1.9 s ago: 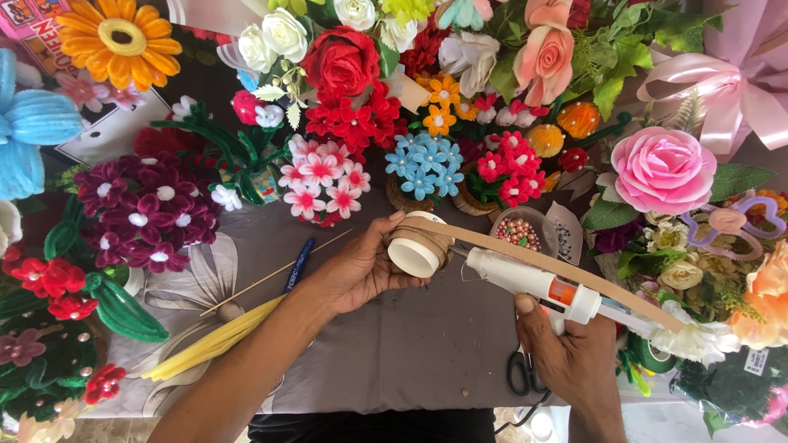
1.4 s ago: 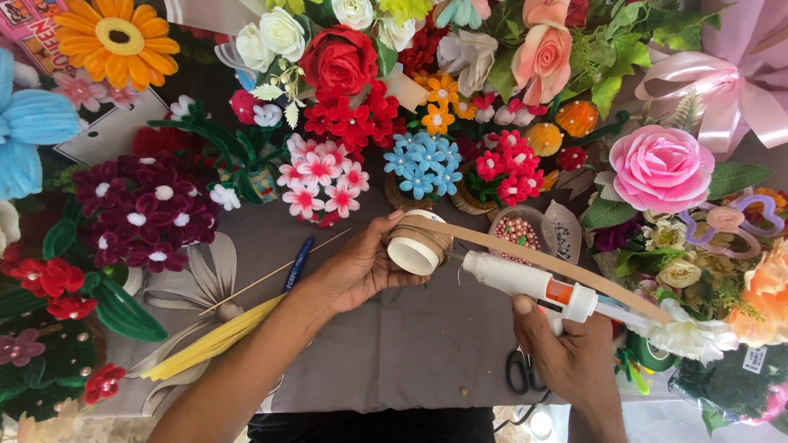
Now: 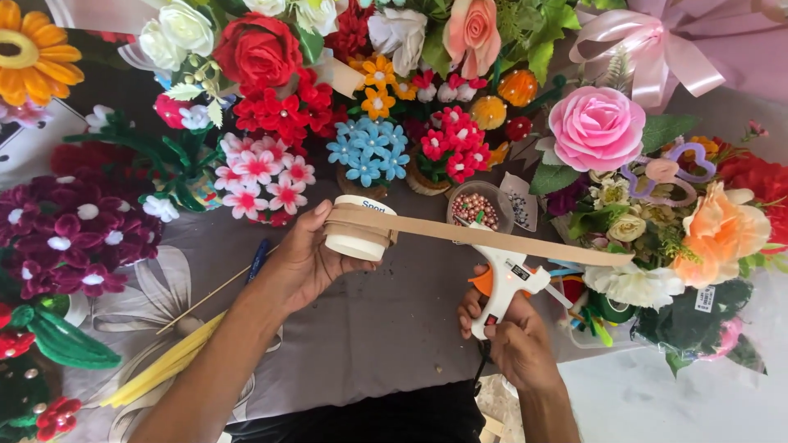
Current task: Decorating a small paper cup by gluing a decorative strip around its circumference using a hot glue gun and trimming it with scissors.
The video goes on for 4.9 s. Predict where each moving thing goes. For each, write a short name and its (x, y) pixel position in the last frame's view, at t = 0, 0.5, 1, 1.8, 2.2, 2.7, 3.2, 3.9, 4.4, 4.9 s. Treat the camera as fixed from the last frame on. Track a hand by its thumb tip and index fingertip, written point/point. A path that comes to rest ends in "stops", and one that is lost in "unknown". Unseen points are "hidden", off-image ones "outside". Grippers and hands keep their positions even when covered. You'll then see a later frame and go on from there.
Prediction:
small white paper cup: (359, 229) (362, 229) (363, 231) (374, 250) (379, 251) (381, 255) (383, 264) (383, 264) (378, 274) (375, 275)
tan decorative strip: (492, 239) (492, 240) (493, 246) (489, 288) (484, 291) (488, 282) (487, 268) (476, 239) (482, 236) (483, 237)
white hot glue gun: (505, 277) (505, 278) (565, 377) hidden hidden hidden hidden hidden hidden hidden
left hand: (329, 200)/(367, 205) (335, 202)/(372, 207) (334, 202)/(378, 213) (353, 220)/(396, 234) (358, 221)/(391, 241) (362, 225)/(400, 239) (361, 243)/(382, 247) (356, 256)/(392, 232) (375, 278)/(401, 244) (382, 277)/(399, 246)
right hand: (485, 329)/(475, 273) (484, 325)/(475, 273) (555, 394)/(544, 361) (485, 383)/(484, 387) (474, 385)/(471, 392) (472, 393)/(478, 412) (517, 376)/(530, 397) (426, 247)/(422, 254) (409, 257)/(408, 262) (407, 258)/(407, 265)

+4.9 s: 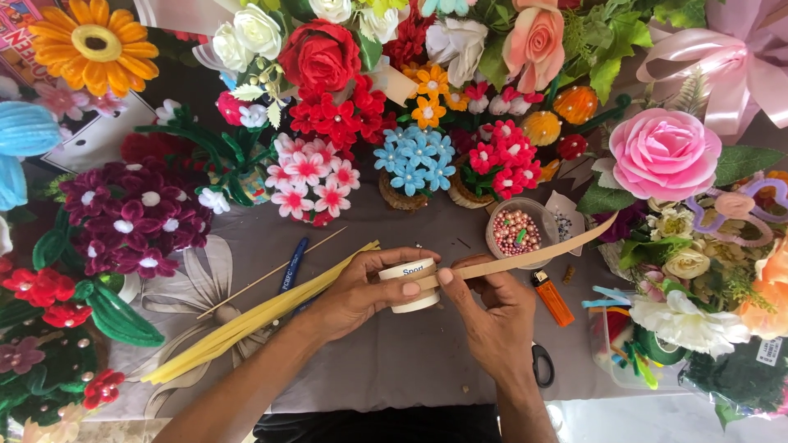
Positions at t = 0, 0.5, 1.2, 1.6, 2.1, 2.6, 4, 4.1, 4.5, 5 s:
small white paper cup: (410, 285) (407, 287) (403, 286) (401, 286) (401, 284) (394, 281) (400, 285) stops
tan decorative strip: (527, 258) (517, 255) (510, 259) (503, 260) (524, 267) (496, 253) (469, 273) (470, 272) (461, 271) (463, 268)
black-handled scissors: (540, 359) (540, 359) (540, 359) (540, 359) (540, 359) (540, 359) (494, 366) (474, 376) (456, 354) (438, 333)
left hand: (417, 288)/(436, 258) (416, 290)/(437, 261) (415, 286)/(433, 267) (417, 288)/(433, 266) (421, 288)/(431, 266) (404, 276)/(427, 263) (407, 277)/(433, 269) (407, 277)/(433, 269) (413, 281)/(430, 268) (415, 282)/(430, 266)
right hand: (445, 273)/(445, 279) (435, 276)/(435, 278) (430, 282)/(430, 278) (431, 282)/(431, 280) (429, 282)/(430, 286) (455, 317)/(465, 312) (510, 398)/(505, 394) (491, 400)/(483, 396) (438, 381)/(458, 384) (423, 361)/(451, 359)

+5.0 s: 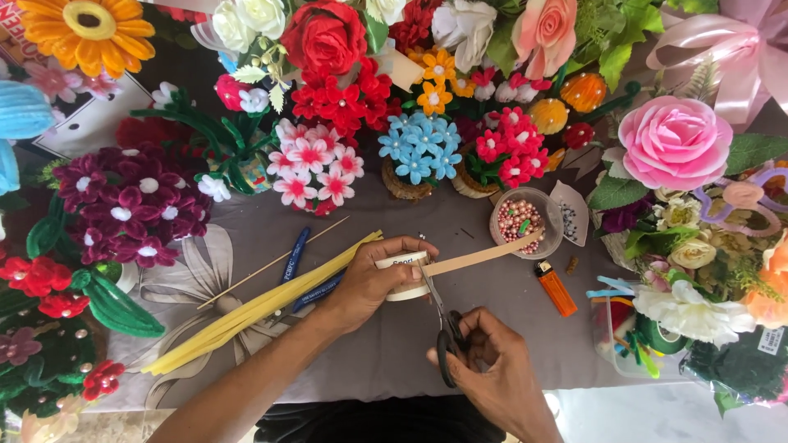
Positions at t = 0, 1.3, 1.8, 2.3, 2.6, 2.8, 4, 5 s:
small white paper cup: (405, 276) (411, 276) (410, 276) (411, 277) (400, 269) (396, 267) (375, 265) (411, 275)
black-handled scissors: (445, 322) (451, 316) (451, 318) (451, 318) (471, 331) (472, 337) (477, 327) (477, 327)
left hand: (421, 271)/(436, 256) (425, 271)/(441, 257) (425, 272)/(441, 258) (421, 272)/(442, 256) (416, 265)/(431, 252) (410, 263)/(426, 248) (378, 262)/(411, 239) (368, 233)/(438, 258)
right hand: (429, 351)/(457, 349) (437, 344)/(480, 345) (439, 344)/(480, 349) (445, 344)/(477, 350) (463, 359)/(487, 365) (478, 366)/(496, 367) (515, 243)/(500, 231) (563, 407)/(561, 408)

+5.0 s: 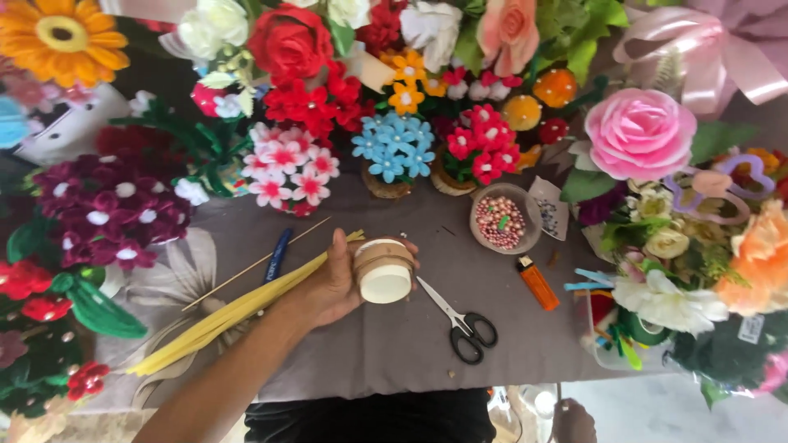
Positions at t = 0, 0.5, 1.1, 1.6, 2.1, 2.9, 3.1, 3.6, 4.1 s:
small white paper cup: (384, 271) (386, 274) (396, 288) (373, 270) (379, 262) (378, 245) stops
left hand: (338, 229)/(413, 253) (330, 223)/(420, 261) (357, 246)/(434, 276) (343, 234)/(424, 228) (359, 230)/(421, 234) (362, 204)/(410, 228) (372, 210)/(408, 220) (363, 204)/(383, 211) (356, 204)/(381, 216)

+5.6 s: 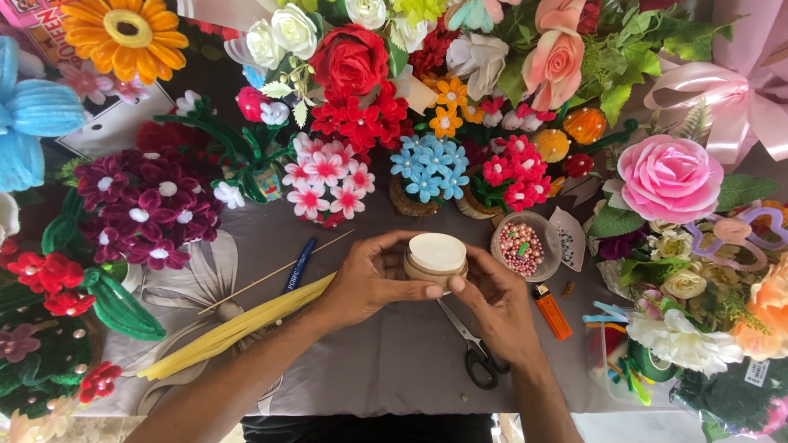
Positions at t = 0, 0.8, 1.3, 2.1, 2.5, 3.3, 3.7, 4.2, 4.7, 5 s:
small white paper cup: (436, 261) (417, 249) (403, 261) (301, 273) (288, 268) (279, 257) (295, 260) (314, 265) (384, 252) (412, 242)
black-handled scissors: (474, 345) (477, 345) (520, 333) (511, 340) stops
bundle of yellow pipe cleaners: (240, 327) (240, 327) (240, 327) (227, 335) (222, 337) (233, 313) (230, 329) stops
single yellow pipe cleaner: hidden hidden hidden hidden hidden hidden (327, 311) (448, 318) (423, 338) (431, 329)
left hand: (434, 297)/(433, 241) (417, 261)/(420, 217) (405, 267)/(415, 218) (293, 273)/(314, 224) (279, 269)/(299, 224) (274, 255)/(284, 218) (293, 259)/(299, 223) (310, 271)/(325, 234) (404, 278)/(396, 229) (435, 269)/(427, 222)
right hand: (453, 282)/(448, 243) (481, 372)/(492, 343) (517, 358)/(539, 337) (269, 298)/(264, 279) (275, 301)/(265, 280) (301, 301)/(285, 284) (333, 312)/(324, 304) (466, 366)/(459, 349) (422, 358)/(412, 350) (463, 298)/(459, 284)

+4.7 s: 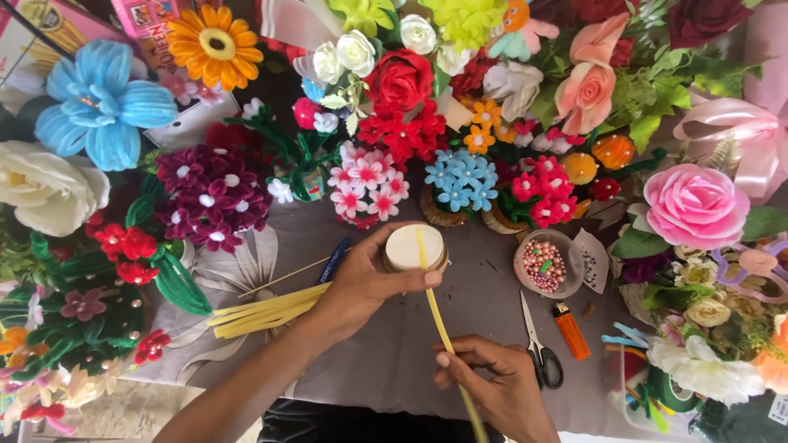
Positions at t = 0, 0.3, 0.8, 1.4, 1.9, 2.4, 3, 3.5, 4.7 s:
small white paper cup: (416, 252) (443, 245) (456, 248) (446, 249) (443, 248) (446, 249) (441, 240) (439, 242) (443, 248)
single yellow pipe cleaner: (446, 338) (456, 327) (480, 317) (487, 329) (488, 330) (494, 333) (482, 333) (465, 334) (473, 338)
left hand: (435, 276)/(428, 233) (464, 271)/(458, 228) (476, 281)/(470, 229) (460, 265)/(464, 232) (446, 254)/(462, 239) (452, 265)/(459, 234) (451, 261)/(451, 227) (450, 259)/(449, 229) (452, 267)/(452, 234)
right hand: (444, 357)/(434, 349) (487, 302)/(484, 289) (506, 235)/(500, 234) (480, 261)/(474, 257) (475, 262)/(472, 256) (476, 269)/(474, 263) (457, 273)/(457, 267) (453, 281)/(448, 280) (452, 277)/(449, 287)

